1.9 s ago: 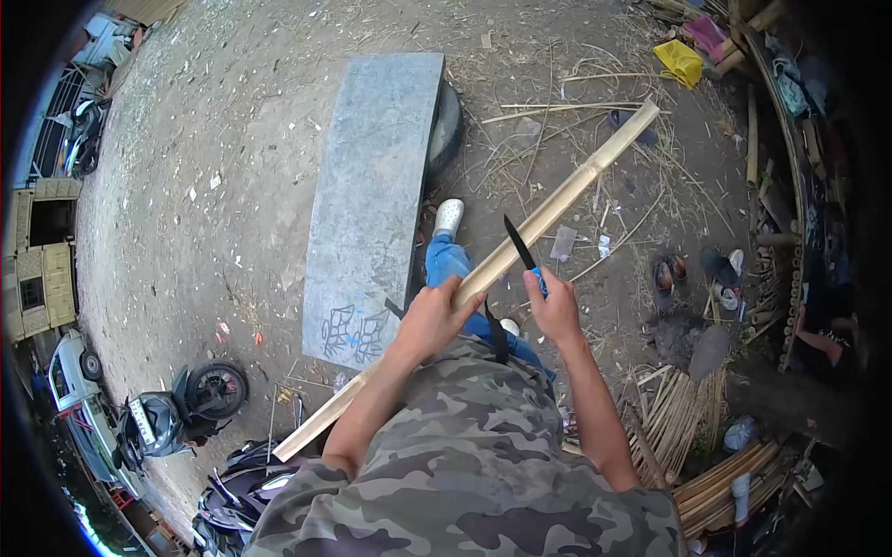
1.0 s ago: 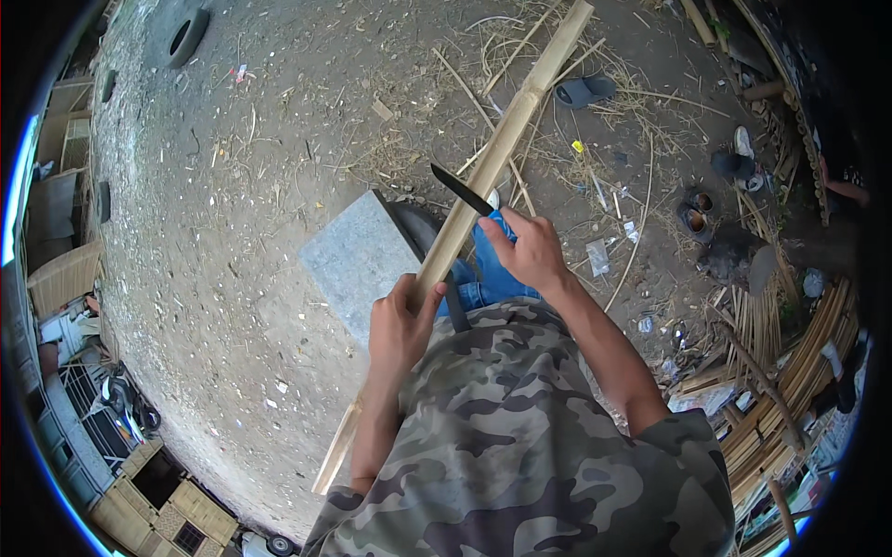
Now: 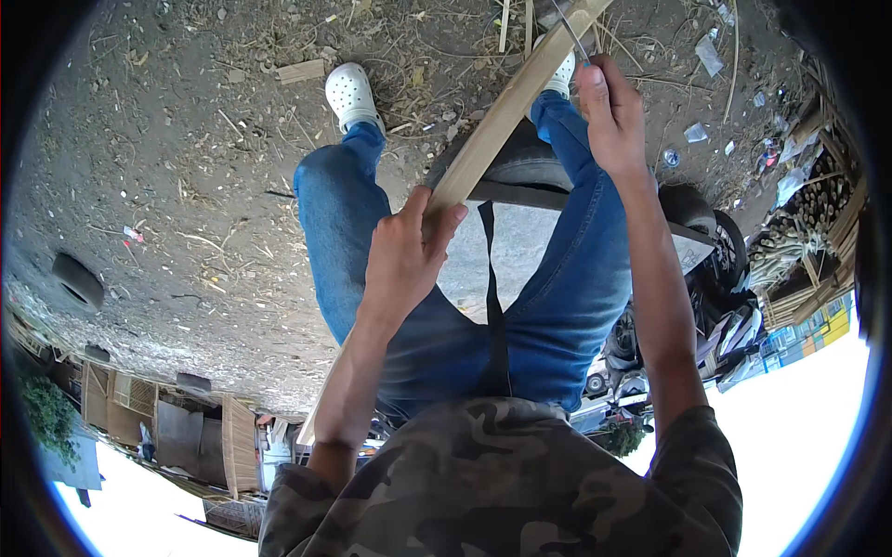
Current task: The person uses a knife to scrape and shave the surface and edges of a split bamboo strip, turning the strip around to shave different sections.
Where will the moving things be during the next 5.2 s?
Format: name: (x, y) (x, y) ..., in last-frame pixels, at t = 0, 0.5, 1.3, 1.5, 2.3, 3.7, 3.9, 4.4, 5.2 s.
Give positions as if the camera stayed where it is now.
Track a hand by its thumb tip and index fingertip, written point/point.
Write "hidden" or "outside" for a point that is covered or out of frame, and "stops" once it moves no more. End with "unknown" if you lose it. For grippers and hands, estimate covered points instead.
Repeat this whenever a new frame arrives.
split bamboo strip: (471, 164) (402, 178) (321, 223) (326, 216) (326, 208) (498, 112) (481, 111) (481, 125) (481, 127)
knife with blue handle: (578, 45) (456, 66) (358, 232) (360, 223) (356, 214) (572, 65) (546, 68) (609, 53) (614, 78)
left hand: (463, 210)/(434, 218) (403, 226)/(392, 226) (359, 244)/(361, 237) (358, 239)/(363, 227) (354, 234)/(371, 232) (462, 150)/(421, 134) (445, 146)/(410, 139) (456, 154)/(429, 155) (444, 164)/(422, 165)
right hand: (594, 68)/(580, 79) (452, 91)/(458, 68) (364, 244)/(384, 211) (366, 232)/(390, 205) (360, 224)/(378, 190) (578, 85)/(572, 78) (562, 91)/(557, 91) (613, 78)/(604, 79) (618, 96)/(603, 98)

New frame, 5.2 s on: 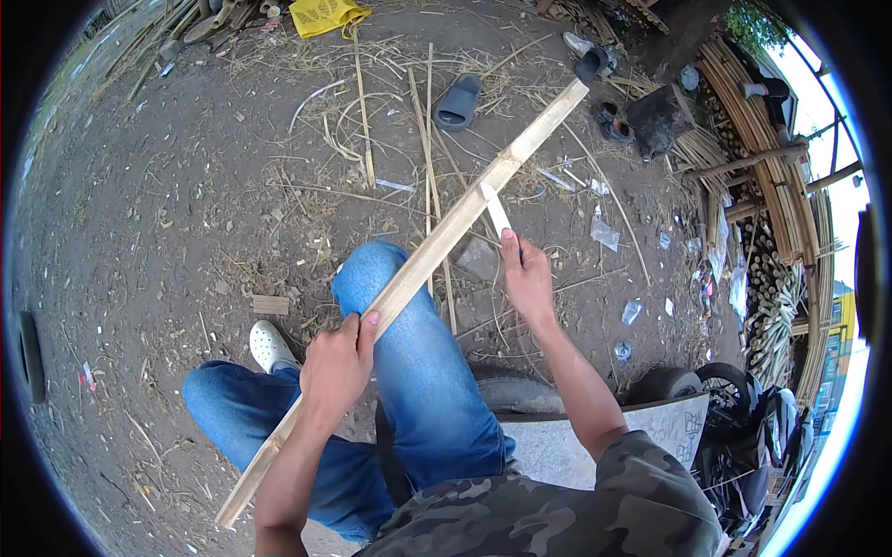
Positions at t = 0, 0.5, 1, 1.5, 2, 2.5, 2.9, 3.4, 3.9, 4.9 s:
knife with blue handle: (502, 226) (475, 216) (504, 185) (445, 246) (492, 180) (485, 208) (484, 237) (481, 220) (428, 313) (537, 192)
right hand: (507, 231)/(506, 256) (480, 226)/(478, 256) (509, 189)/(507, 214) (452, 253)/(453, 281) (500, 182)/(502, 206) (493, 218)/(494, 244) (490, 247)/(486, 273) (493, 226)/(487, 256) (458, 308)/(455, 330) (544, 201)/(529, 228)

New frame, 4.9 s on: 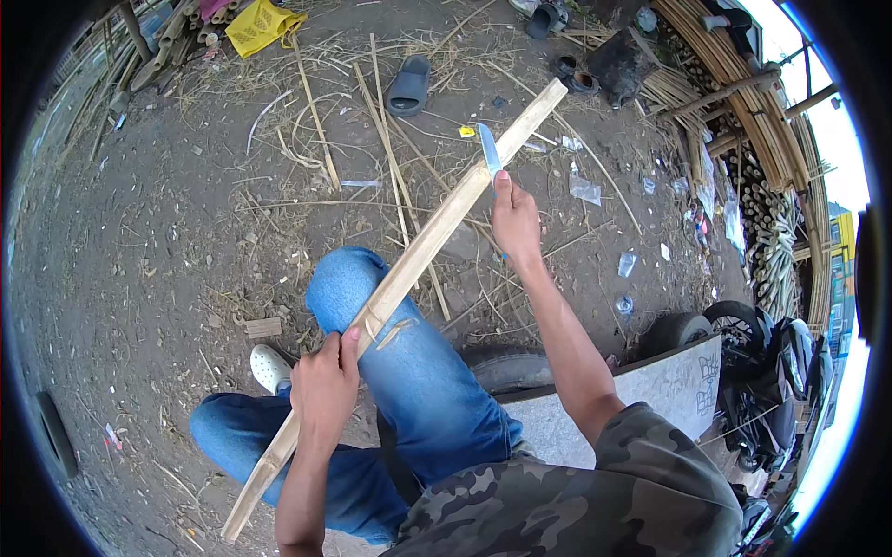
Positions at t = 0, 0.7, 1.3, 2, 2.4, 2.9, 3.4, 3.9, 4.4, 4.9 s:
knife with blue handle: (495, 166) (475, 187) (482, 165) (442, 231) (466, 159) (460, 198) (476, 174) (444, 206) (443, 255) (437, 234)
right hand: (503, 174)/(494, 204) (486, 193)/(486, 228) (491, 170)/(492, 200) (449, 237)/(452, 264) (480, 159)/(482, 189) (469, 206)/(472, 233) (484, 183)/(484, 214) (453, 215)/(458, 239) (458, 257)/(462, 284) (450, 235)/(451, 255)

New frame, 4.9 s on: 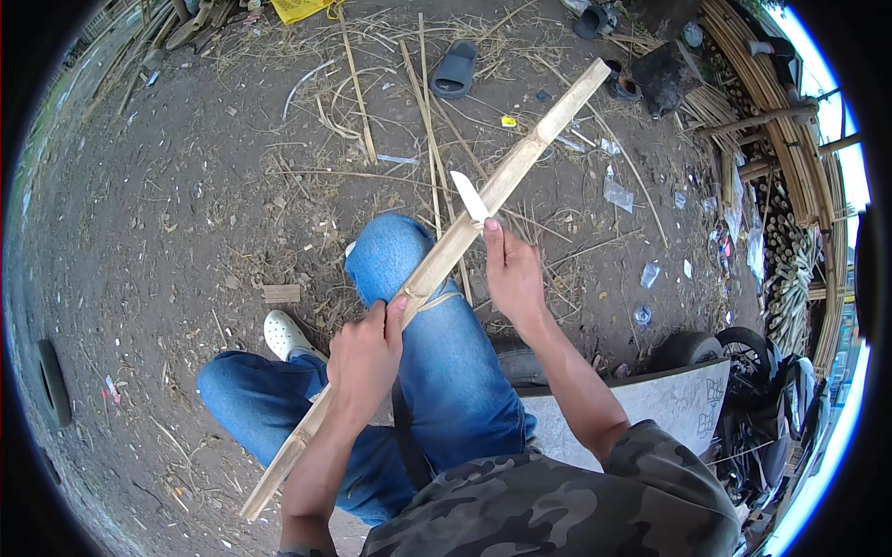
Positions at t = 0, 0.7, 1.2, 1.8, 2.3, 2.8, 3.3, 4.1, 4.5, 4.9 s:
split bamboo strip: (428, 273) (434, 280) (385, 291) (538, 63) (544, 42) (460, 181) (463, 209) (461, 213) (449, 219) (434, 231)
knife with blue handle: (481, 214) (489, 252) (561, 290) (584, 247) (557, 159) (451, 213) (464, 292) (461, 282) (432, 307) (499, 202)
left hand: (400, 302)/(384, 326) (403, 308)/(381, 323) (363, 279)/(307, 271) (433, 276)/(431, 209) (268, 310)/(245, 278) (444, 334)/(434, 324) (426, 380)/(397, 369) (396, 403)/(366, 392) (354, 417)/(327, 383) (337, 437)/(309, 405)
right hand: (494, 217)/(490, 238) (504, 260)/(502, 276) (555, 314)/(557, 295) (573, 265)/(569, 261) (525, 160)/(517, 181) (470, 223)/(460, 248) (470, 308)/(482, 299) (476, 298)/(490, 293) (439, 320)/(461, 320) (489, 228)/(505, 245)

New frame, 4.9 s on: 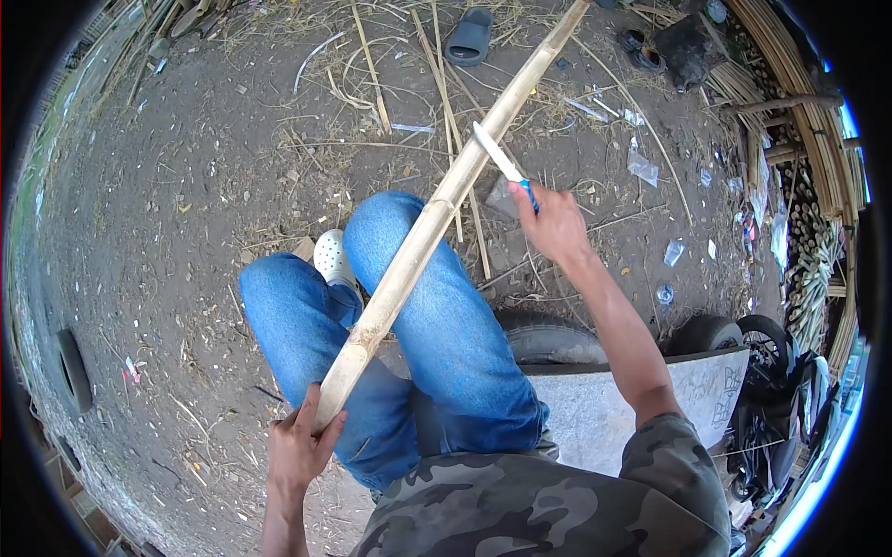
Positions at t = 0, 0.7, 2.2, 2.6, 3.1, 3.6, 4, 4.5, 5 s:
split bamboo strip: (443, 203) (464, 207) (469, 200) (474, 203) (493, 203) (524, 161) (532, 149) (534, 137) (519, 155)
knife with blue handle: (511, 173) (451, 237) (475, 233) (474, 244) (530, 187) (546, 132) (534, 150) (479, 186) (502, 174)
left hand: (343, 416)/(315, 383) (364, 418)/(337, 382) (360, 417)/(334, 382) (362, 415)/(336, 381) (357, 395)/(332, 358) (397, 291)/(377, 256) (404, 271)/(377, 242) (407, 271)/(380, 243) (398, 287)/(372, 276)
right hand: (501, 199)/(519, 218) (460, 246)/(489, 247) (477, 258)/(503, 251) (496, 233)/(523, 244) (523, 206)/(533, 210) (556, 141)/(557, 157) (540, 158)/(541, 183) (498, 185)/(507, 206) (511, 187)/(511, 204)

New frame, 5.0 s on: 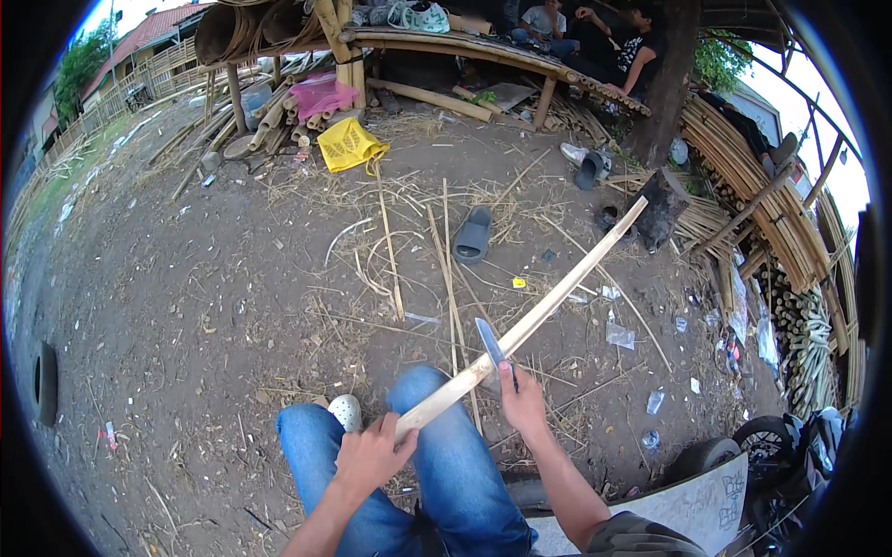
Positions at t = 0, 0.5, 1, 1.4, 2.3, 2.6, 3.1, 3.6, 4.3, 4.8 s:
split bamboo strip: (510, 341) (501, 323) (494, 312) (500, 321) (491, 315) (496, 309) (502, 300) (444, 355) (434, 415) (438, 412)
knife with blue handle: (498, 355) (492, 352) (484, 353) (481, 379) (462, 383) (534, 301) (513, 301) (456, 352) (461, 402) (460, 405)
left hand: (415, 435)/(395, 425) (439, 415)/(428, 391) (436, 414)/(425, 392) (431, 418)/(421, 398) (436, 415)/(424, 396) (434, 414)/(422, 395) (388, 430)/(385, 409) (392, 449)/(382, 429) (406, 456)/(397, 430) (420, 448)/(406, 419)
right hand: (504, 365)/(504, 378) (495, 362)/(497, 383) (490, 361)/(492, 380) (483, 392)/(484, 414) (470, 388)/(472, 410) (522, 308)/(515, 328) (487, 305)/(493, 317) (431, 358)/(436, 369) (466, 411)/(471, 408) (471, 412)/(481, 419)

